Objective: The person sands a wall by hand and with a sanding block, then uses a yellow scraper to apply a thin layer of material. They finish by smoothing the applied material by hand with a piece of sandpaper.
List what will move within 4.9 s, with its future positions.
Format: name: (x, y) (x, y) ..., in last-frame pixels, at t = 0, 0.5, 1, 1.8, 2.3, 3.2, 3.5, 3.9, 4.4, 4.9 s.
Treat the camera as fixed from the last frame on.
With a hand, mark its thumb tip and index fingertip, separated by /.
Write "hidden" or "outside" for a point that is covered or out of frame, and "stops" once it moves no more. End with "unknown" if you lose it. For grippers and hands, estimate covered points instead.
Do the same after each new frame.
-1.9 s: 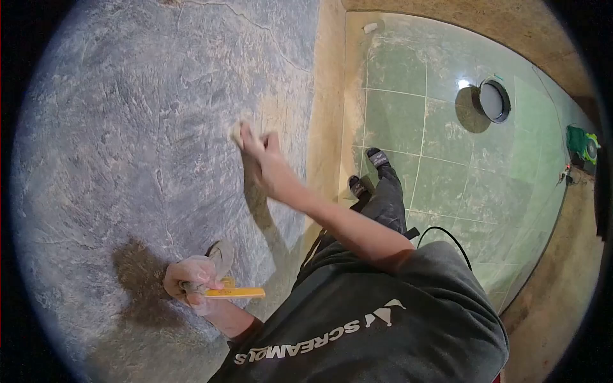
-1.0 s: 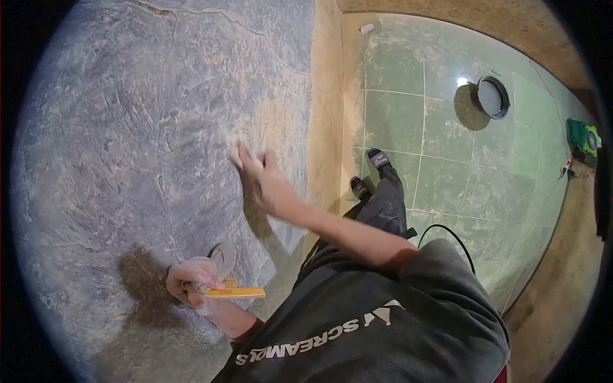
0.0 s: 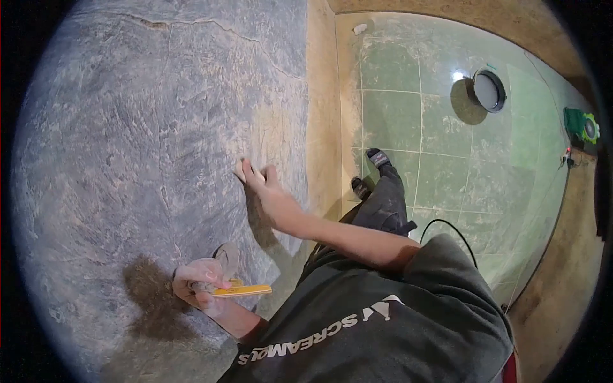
yellow scraper: (235, 289) (236, 288) (234, 288) (237, 292) (235, 289) (329, 252) (350, 266) (362, 305) (393, 335) (425, 335)
folded piece of sandpaper: (245, 171) (248, 111) (241, 165) (246, 148) (258, 117) (307, 207) (329, 224) (355, 283) (389, 319) (427, 324)
left hand: (202, 301)/(205, 273) (204, 302)/(207, 274) (202, 298)/(203, 271) (204, 298)/(205, 274) (202, 297)/(206, 267) (309, 224)/(310, 218) (335, 241)/(331, 240) (357, 296)/(351, 287) (390, 329)/(389, 319) (423, 329)/(421, 324)
right hand: (262, 181)/(245, 146) (259, 136)/(252, 98) (255, 189)/(239, 156) (261, 173)/(248, 137) (259, 143)/(253, 111) (319, 216)/(315, 211) (338, 224)/(339, 213) (357, 285)/(359, 276) (387, 320)/(389, 311) (426, 328)/(420, 319)

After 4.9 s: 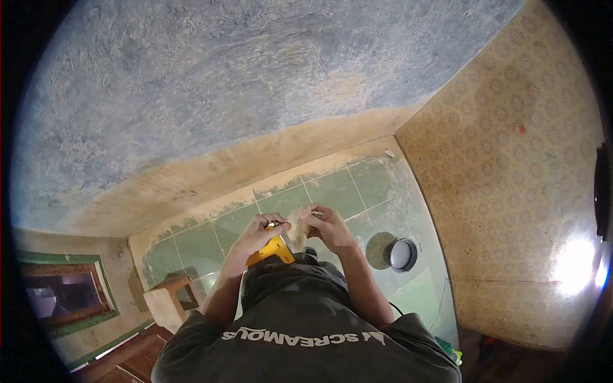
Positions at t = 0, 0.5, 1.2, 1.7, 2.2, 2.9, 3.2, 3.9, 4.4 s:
yellow scraper: (273, 248) (324, 276) (286, 254) (217, 213) (215, 150) (283, 96) (285, 99) (290, 96) (294, 96)
folded piece of sandpaper: (300, 225) (339, 246) (285, 213) (228, 165) (278, 143) (286, 133) (288, 126) stops
left hand: (289, 228)/(288, 227) (331, 251)/(329, 255) (285, 222)/(289, 223) (217, 182)/(222, 185) (220, 125)/(221, 128) (295, 83)/(286, 86) (298, 87)/(285, 89) (301, 84)/(287, 86) (305, 84)/(292, 87)
right hand: (306, 216)/(300, 214) (347, 249)/(339, 237) (292, 215)/(279, 204) (233, 162)/(229, 153) (283, 143)/(282, 137) (285, 133)/(288, 132) (279, 124)/(286, 124) stops

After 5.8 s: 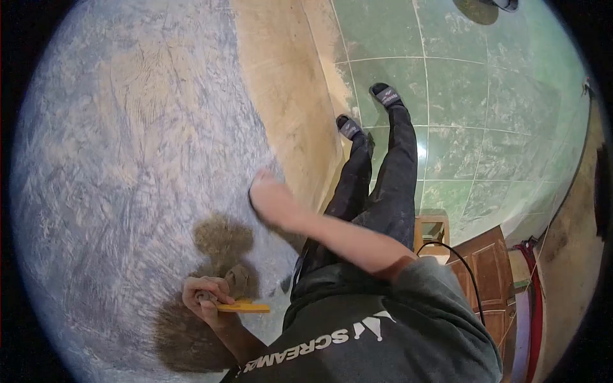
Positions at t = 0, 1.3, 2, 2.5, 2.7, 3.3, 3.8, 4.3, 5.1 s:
yellow scraper: (238, 307) (230, 340) (230, 332) (231, 330) (231, 329) (230, 327) (231, 321) stops
folded piece of sandpaper: (263, 176) (269, 162) (264, 163) (268, 162) (271, 159) (278, 146) (271, 153) (276, 153) (266, 169)
left hand: (202, 307)/(209, 286) (205, 353)/(199, 330) (194, 334)/(193, 314) (192, 332)/(196, 308) (194, 328)/(197, 305) (191, 327)/(197, 306) (189, 313)/(194, 291) (191, 316)/(196, 295) (192, 318)/(194, 295)
right hand: (264, 191)/(266, 177) (262, 180)/(264, 177) (263, 171)/(264, 172) (267, 168)/(270, 164) (269, 171)/(271, 165) (274, 171)/(277, 163) (270, 168)/(272, 152) (269, 176)/(269, 171) (263, 193)/(263, 183)

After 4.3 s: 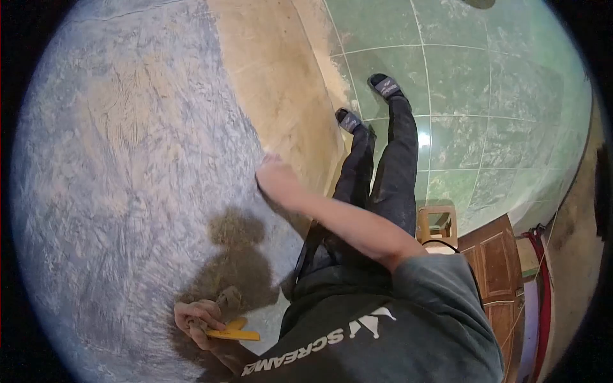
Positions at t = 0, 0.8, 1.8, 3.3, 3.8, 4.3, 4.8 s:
yellow scraper: (231, 333) (235, 332) outside outside outside outside (272, 368)
folded piece of sandpaper: (270, 159) (261, 176) (243, 228) (225, 265) (220, 289) (223, 279) (298, 235)
left hand: (193, 333)/(196, 312) (194, 334)/(195, 311) outside outside outside outside/(237, 382) (257, 366)/(255, 360)
right hand: (264, 184)/(264, 178) (259, 201)/(259, 191) (244, 248)/(241, 232) (237, 280)/(237, 275) (227, 297)/(222, 287) (231, 291)/(229, 285) (291, 241)/(293, 230)

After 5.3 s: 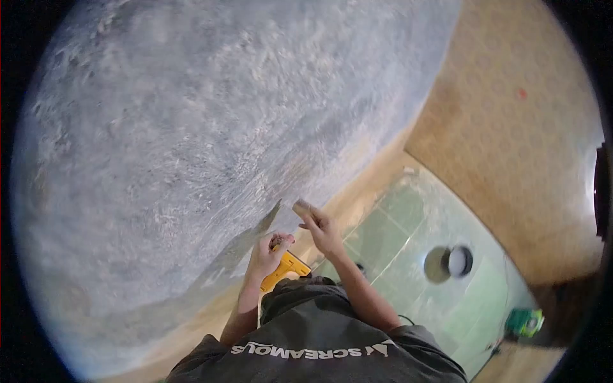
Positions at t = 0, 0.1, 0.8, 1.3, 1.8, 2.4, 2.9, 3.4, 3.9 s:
yellow scraper: (284, 266) (297, 266) (327, 296) (317, 288) (324, 296) (374, 272) (345, 297) (319, 302) (327, 300)
folded piece of sandpaper: (304, 210) (305, 212) (345, 129) outside outside hidden hidden hidden hidden
left hand: (290, 237)/(289, 240) (298, 237)/(299, 239) (307, 270)/(313, 273) (297, 261)/(304, 264) (294, 279)/(304, 278) (346, 262)/(353, 260) (312, 287)/(322, 284) (286, 290)/(297, 288) (295, 281)/(305, 280)
right hand: (304, 215)/(301, 204) (308, 219)/(303, 207) (355, 149)/(345, 128) (353, 13)/outside outside unknown

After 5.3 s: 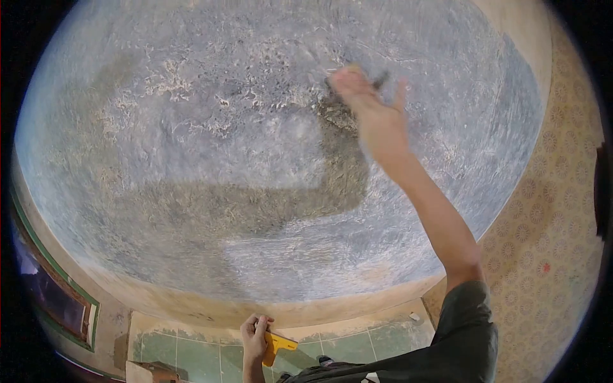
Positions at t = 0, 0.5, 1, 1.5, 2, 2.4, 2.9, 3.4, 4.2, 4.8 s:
yellow scraper: (275, 345) (274, 337) (253, 345) (224, 356) (215, 369) (206, 355) (176, 332) (160, 327) (98, 290) (83, 255)
folded piece of sandpaper: (349, 79) (344, 52) (194, 73) (156, 110) (199, 237) (190, 329) (161, 308) (151, 301) (102, 270) (95, 245)
left hand: (264, 317)/(270, 322) (263, 311)/(269, 315) (241, 320)/(248, 323) (207, 332)/(216, 338) (197, 345)/(207, 349) (187, 332)/(199, 336) (160, 309)/(171, 311) (151, 307)/(159, 309) (98, 271)/(103, 275) (89, 243)/(93, 247)
right hand: (361, 101)/(327, 80) (354, 73)/(336, 42) (188, 135)/(180, 102) (171, 158)/(153, 143) (207, 239)/(196, 243) (191, 334)/(184, 330) (161, 304)/(160, 304) (150, 303)/(148, 299) (104, 269)/(101, 267) (97, 252)/(96, 240)

